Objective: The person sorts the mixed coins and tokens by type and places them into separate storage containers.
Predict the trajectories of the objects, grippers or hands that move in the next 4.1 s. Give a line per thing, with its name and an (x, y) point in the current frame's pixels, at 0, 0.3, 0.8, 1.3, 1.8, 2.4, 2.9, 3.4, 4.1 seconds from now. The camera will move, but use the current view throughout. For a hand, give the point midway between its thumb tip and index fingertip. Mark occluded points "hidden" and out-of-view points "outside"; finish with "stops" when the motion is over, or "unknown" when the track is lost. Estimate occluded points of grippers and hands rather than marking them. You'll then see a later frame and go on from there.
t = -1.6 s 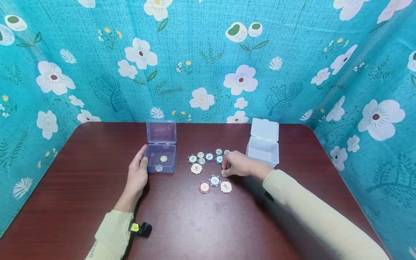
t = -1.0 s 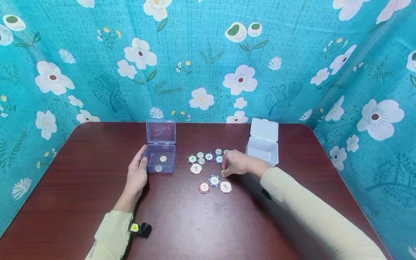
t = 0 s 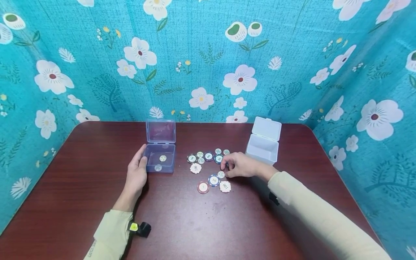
right hand: (228, 173) (227, 163) (229, 154) (229, 153) (229, 153) (229, 157) stops

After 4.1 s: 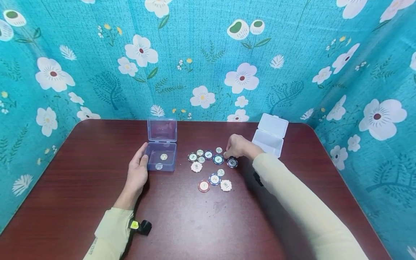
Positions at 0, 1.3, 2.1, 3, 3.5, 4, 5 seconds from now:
small silver coin: (219, 150) (218, 151) (219, 152) (213, 152) (196, 155) (180, 155) (166, 165)
right hand: (230, 156) (222, 152) (223, 152) (217, 152) (201, 155) (185, 156) (183, 150)

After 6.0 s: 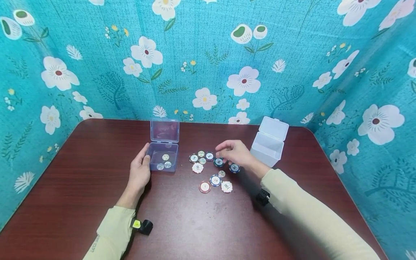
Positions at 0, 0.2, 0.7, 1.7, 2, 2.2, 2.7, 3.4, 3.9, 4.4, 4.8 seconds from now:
right hand: (220, 153) (226, 154) (233, 155) (234, 157) (233, 157) (233, 157) (234, 159) stops

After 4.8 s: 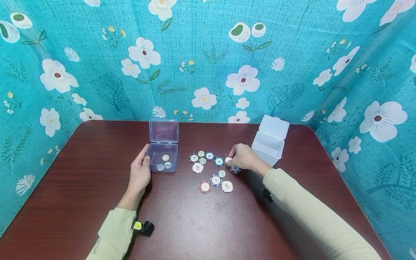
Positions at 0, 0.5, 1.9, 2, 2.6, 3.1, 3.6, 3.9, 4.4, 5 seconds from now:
small silver coin: (228, 160) (228, 160) (228, 160) (227, 160) (224, 158) (217, 156) (208, 155) (202, 155) (193, 153) (180, 151)
right hand: (233, 161) (232, 161) (230, 160) (230, 160) (226, 158) (221, 157) (213, 155) (208, 154) (199, 153) (186, 150)

